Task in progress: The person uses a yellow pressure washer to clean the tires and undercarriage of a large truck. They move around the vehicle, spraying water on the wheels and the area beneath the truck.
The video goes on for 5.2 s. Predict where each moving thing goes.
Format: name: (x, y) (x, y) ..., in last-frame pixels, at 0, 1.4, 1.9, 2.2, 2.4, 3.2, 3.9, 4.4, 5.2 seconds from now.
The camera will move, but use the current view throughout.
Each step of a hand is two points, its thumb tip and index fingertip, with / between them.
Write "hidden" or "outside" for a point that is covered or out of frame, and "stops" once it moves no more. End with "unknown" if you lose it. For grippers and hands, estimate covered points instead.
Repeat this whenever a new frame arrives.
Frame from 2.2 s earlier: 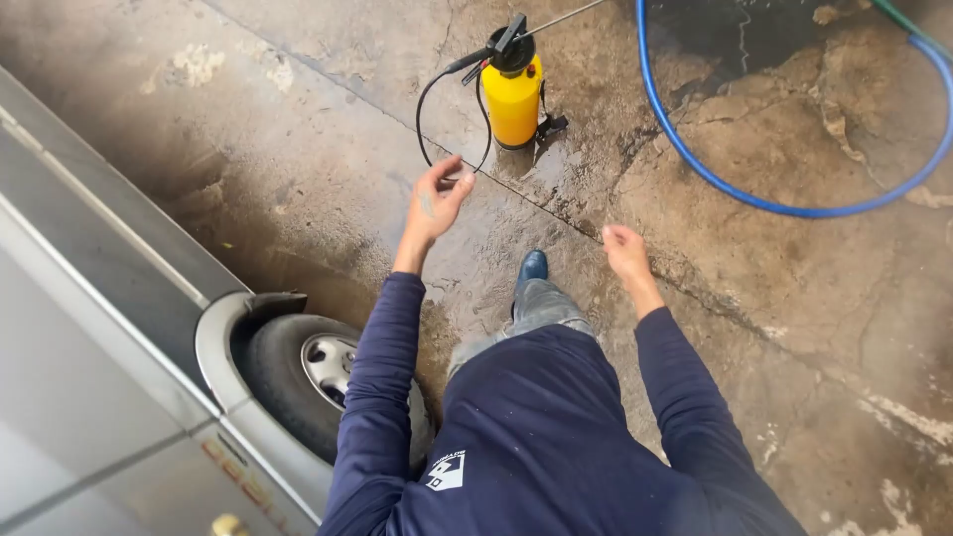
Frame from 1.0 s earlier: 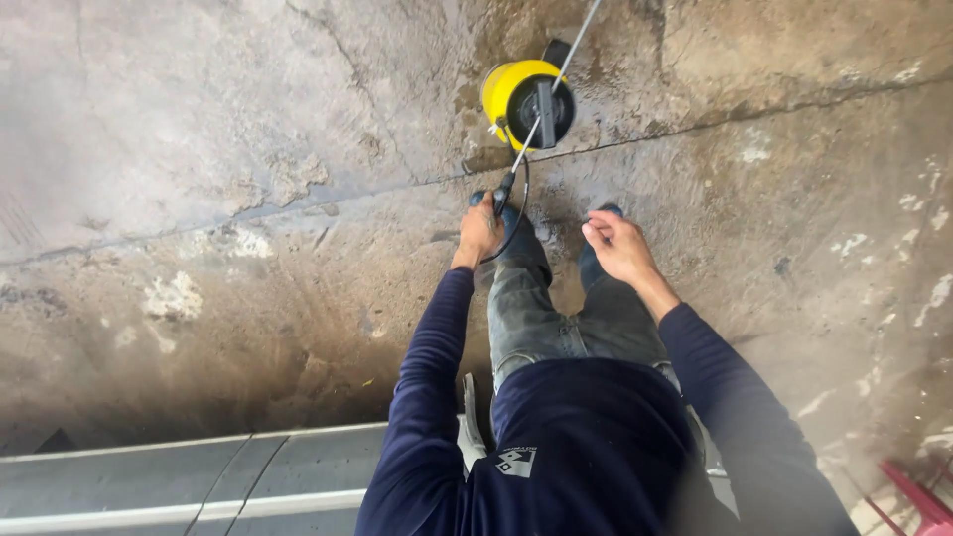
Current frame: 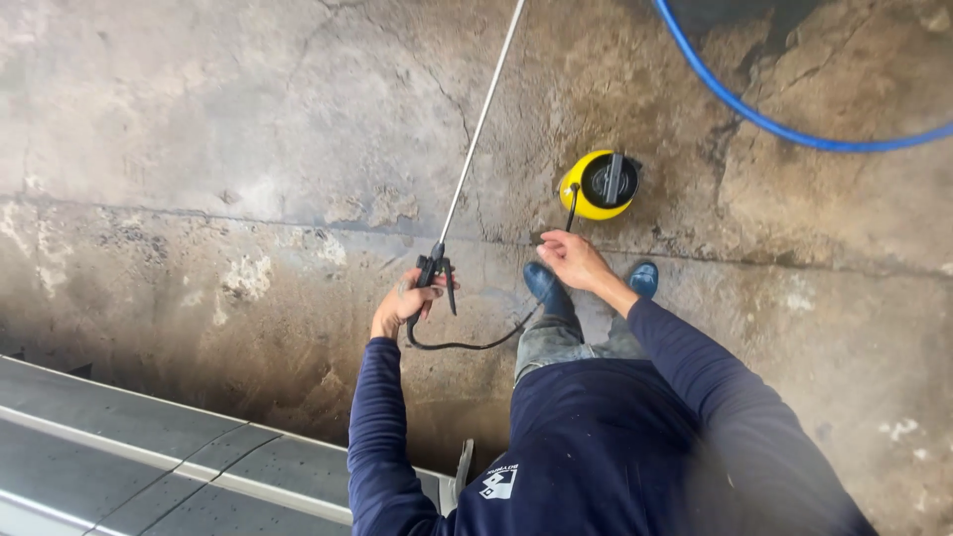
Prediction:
yellow pump sprayer tank: (600, 185) (600, 185) (600, 185) (581, 168) (586, 174) (593, 168) (553, 191) (534, 204) (513, 205)
metal spray wand with black trigger grip: (433, 268) hidden hidden hidden hidden outside outside outside (459, 10)
left hand: (444, 292)/(453, 285) (601, 132)/(586, 114) (565, 156)/(542, 140) (593, 133)/(589, 145) (625, 144)/(610, 157) (593, 179)/(599, 168) (560, 162)/(557, 183) (523, 181)/(527, 195) (509, 216)/(530, 205)

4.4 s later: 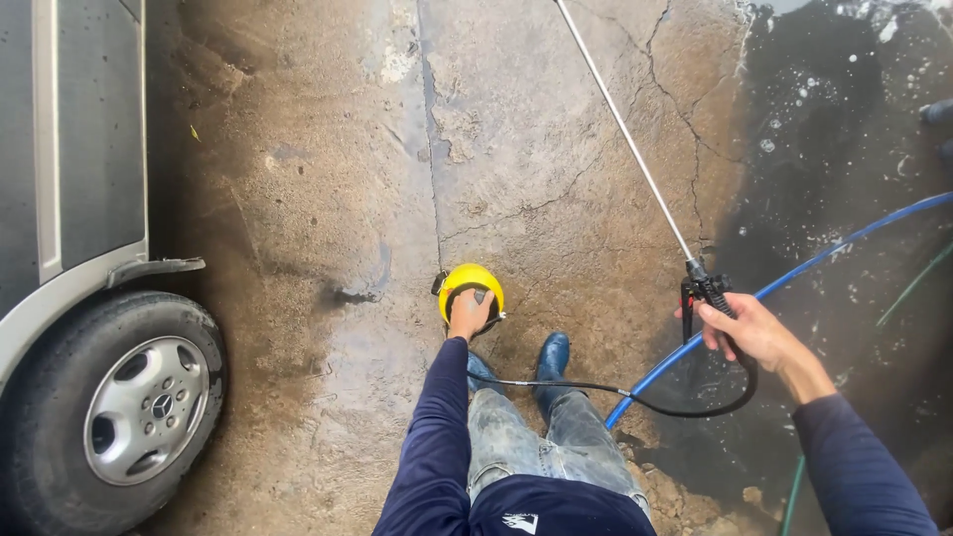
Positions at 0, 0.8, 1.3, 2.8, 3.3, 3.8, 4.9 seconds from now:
yellow pump sprayer tank: (471, 296) (466, 282) (466, 277) (467, 290) (467, 290) (467, 290) (453, 286)
metal spray wand with black trigger grip: (704, 290) (645, 228) (614, 253) hidden hidden (371, 146) (336, 176)
left hand: (492, 291)/(478, 294) (454, 292)/(468, 310) (449, 277)/(469, 302) (636, 263)/(606, 237) (592, 163)/(595, 125) (381, 128)/(388, 116) (334, 179)/(338, 176)
right hand: (696, 309)/(680, 316) (636, 248)/(643, 256) (609, 269)/(622, 275) unknown

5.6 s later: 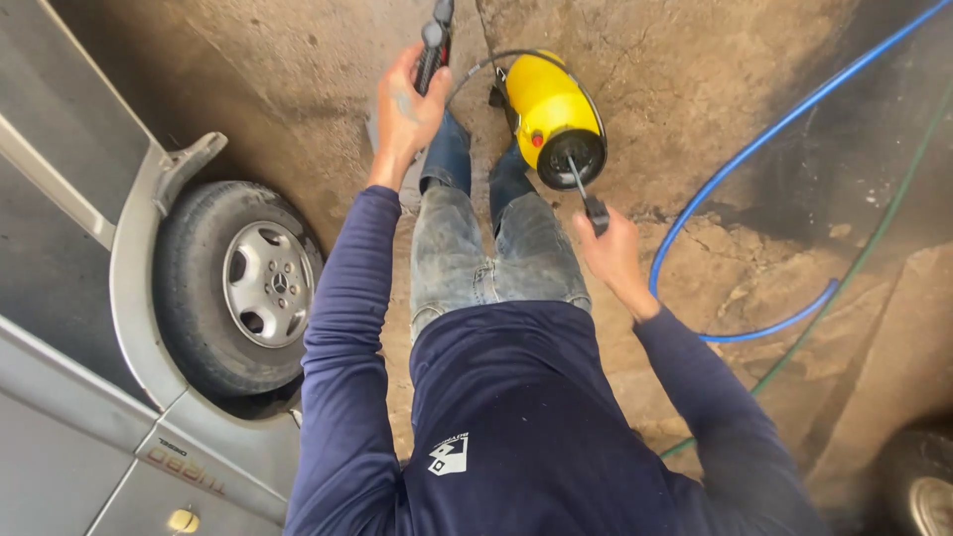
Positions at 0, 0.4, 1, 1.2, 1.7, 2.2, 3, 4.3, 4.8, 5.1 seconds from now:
yellow pump sprayer tank: (554, 119) (551, 118) (553, 117) (555, 114) (561, 111) (556, 111) (560, 120) (575, 132) (548, 120) (573, 131)
metal spray wand with black trigger grip: (435, 42) (437, 44) (444, 48) (435, 37) (420, 36) (417, 36) (476, 60) (563, 60) (554, 68) (576, 64)
left hand: (447, 70)/(427, 42) (447, 72)/(441, 48) (455, 70)/(447, 81) (452, 65)/(448, 79) (438, 59)/(438, 75) (437, 62)/(435, 77) (481, 86)/(475, 92) (554, 86)/(549, 87) (557, 93)/(548, 88) (568, 99)/(558, 93)
right hand: (580, 217)/(598, 237) (554, 151)/(563, 165) (555, 144)/(563, 165) (562, 147)/(575, 168) (571, 141)/(584, 154) (568, 151)/(582, 170) (539, 158)/(547, 169) (535, 200)/(553, 216) (541, 143)/(549, 151) (529, 195)/(546, 196)

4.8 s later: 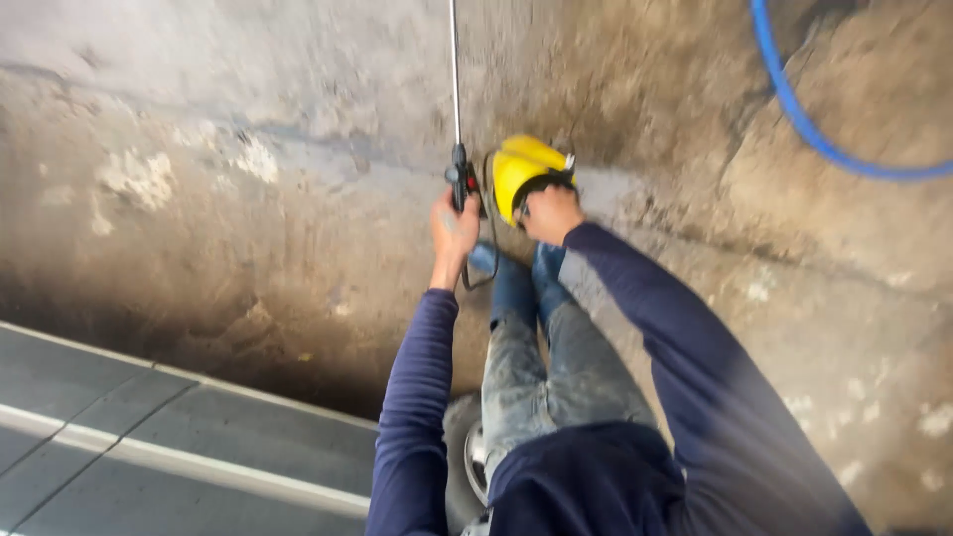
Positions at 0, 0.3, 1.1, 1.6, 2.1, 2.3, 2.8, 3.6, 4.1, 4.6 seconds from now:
yellow pump sprayer tank: (532, 179) (536, 182) (533, 172) (535, 174) (534, 182) (535, 183) (534, 184) (534, 181) (540, 73) outside
metal spray wand with black trigger grip: (460, 177) (456, 167) (425, 161) (443, 174) (444, 195) (450, 196) (423, 185) outside outside hidden
left hand: (477, 185)/(474, 187) (476, 186)/(472, 188) (442, 175)/(441, 183) (455, 186)/(456, 195) (451, 206)/(437, 186) (458, 213)/(444, 191) (424, 222)/(423, 197) outside outside unknown
right hand: (522, 209)/(538, 204) (529, 260)/(550, 243) (526, 225)/(533, 218) (519, 180)/(535, 189) (510, 181)/(527, 182) (509, 181)/(523, 183) (509, 182)/(522, 186) (503, 178)/(523, 190) (575, 29)/(553, 69) outside

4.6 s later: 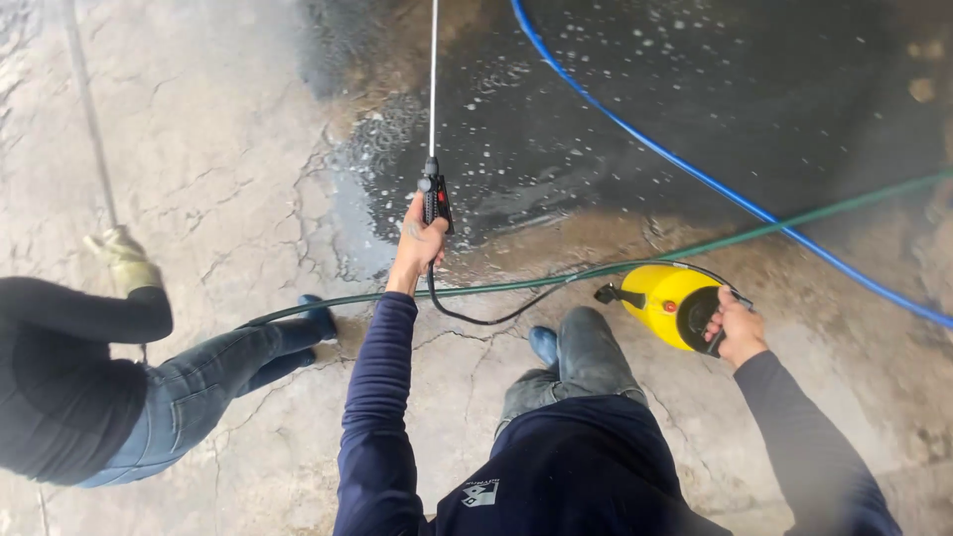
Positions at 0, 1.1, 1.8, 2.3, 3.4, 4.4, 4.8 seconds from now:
yellow pump sprayer tank: (676, 308) (485, 148) (415, 166) (393, 167) (579, 135) (820, 8) outside
metal spray wand with black trigger grip: (433, 191) (225, 41) (205, 75) (190, 62) outside outside outside
left hand: (443, 221)/(438, 190) (246, 56)/(214, 29) (221, 91)/(200, 78) (211, 78)/(192, 64) outside outside outside
right hand: (720, 286)/(716, 308) (480, 127)/(490, 146) (416, 146)/(426, 164) (387, 151)/(395, 168) (589, 116)/(584, 134) (844, 6)/(834, 18) outside

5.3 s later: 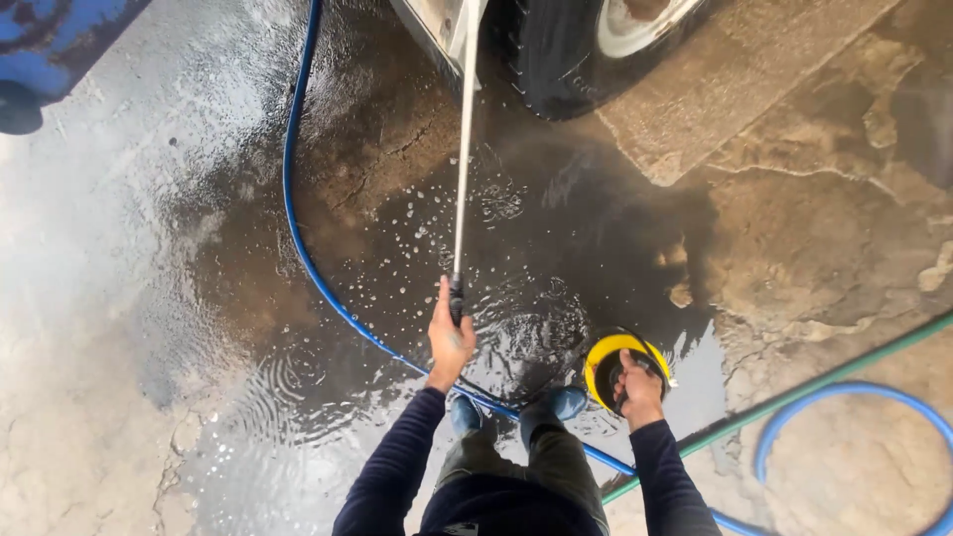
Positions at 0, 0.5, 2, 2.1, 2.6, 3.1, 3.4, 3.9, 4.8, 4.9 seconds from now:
yellow pump sprayer tank: (625, 372) (664, 398) (703, 394) (760, 372) outside outside outside outside outside outside
metal spray wand with black trigger grip: (456, 302) (425, 358) (549, 254) (607, 245) (782, 73) outside outside outside outside outside
left hand: (464, 316)/(441, 274) (431, 377)/(417, 336) (570, 267)/(535, 245) (626, 259)/(590, 231) (802, 86)/(766, 61) outside outside outside outside outside
right hand: (621, 349)/(623, 369) (684, 386)/(682, 407) (740, 357)/(751, 382) (779, 338)/(792, 363) outside outside outside outside outside outside

